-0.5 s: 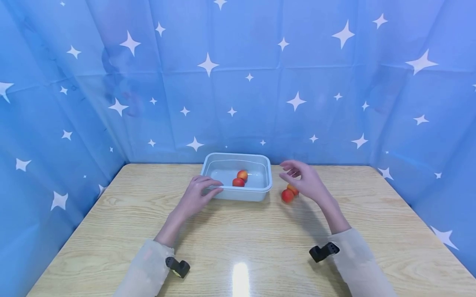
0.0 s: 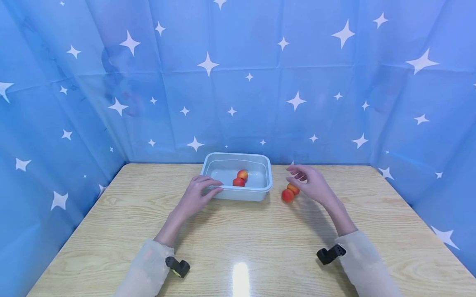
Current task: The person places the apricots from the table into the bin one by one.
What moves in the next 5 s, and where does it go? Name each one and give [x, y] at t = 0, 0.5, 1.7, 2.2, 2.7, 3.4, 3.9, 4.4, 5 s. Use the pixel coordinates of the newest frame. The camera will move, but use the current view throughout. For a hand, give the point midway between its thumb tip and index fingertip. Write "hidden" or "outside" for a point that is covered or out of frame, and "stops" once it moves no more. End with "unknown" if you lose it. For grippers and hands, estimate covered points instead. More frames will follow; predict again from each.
orange-red apricot: [294, 189] [294, 189] [297, 186] [296, 178] [290, 171] [281, 169] [273, 169] [263, 169] [256, 180]
right hand: [293, 174] [297, 179] [302, 186] [300, 178] [296, 172] [285, 170] [278, 170] [268, 170] [266, 170]

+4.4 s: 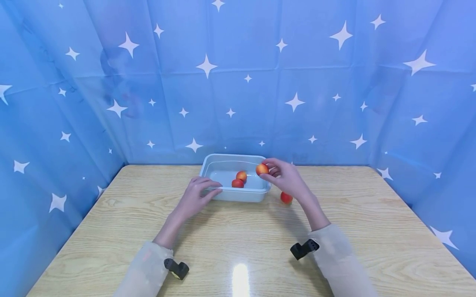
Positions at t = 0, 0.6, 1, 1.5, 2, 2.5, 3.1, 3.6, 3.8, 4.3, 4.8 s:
orange-red apricot: [262, 170] [255, 181] [250, 189] stops
red apricot: [286, 198] [286, 198] [286, 198] [286, 198] [286, 198] [286, 198] [286, 198] [289, 197] [290, 200] [290, 192] [288, 183]
right hand: [267, 171] [265, 171] [268, 172] [276, 174] [281, 178] [288, 185] [292, 195] [293, 199] [293, 200] [294, 193] [292, 184]

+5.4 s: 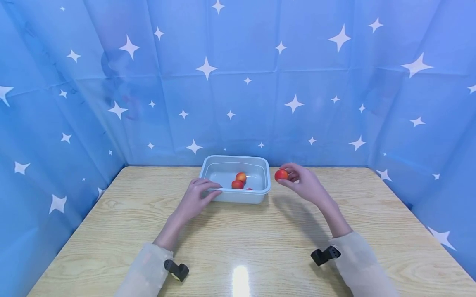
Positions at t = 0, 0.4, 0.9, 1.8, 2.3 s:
red apricot: [281, 176] [276, 172] [267, 167] [249, 179] [249, 179]
right hand: [285, 176] [280, 172] [271, 168] [265, 170] [267, 172]

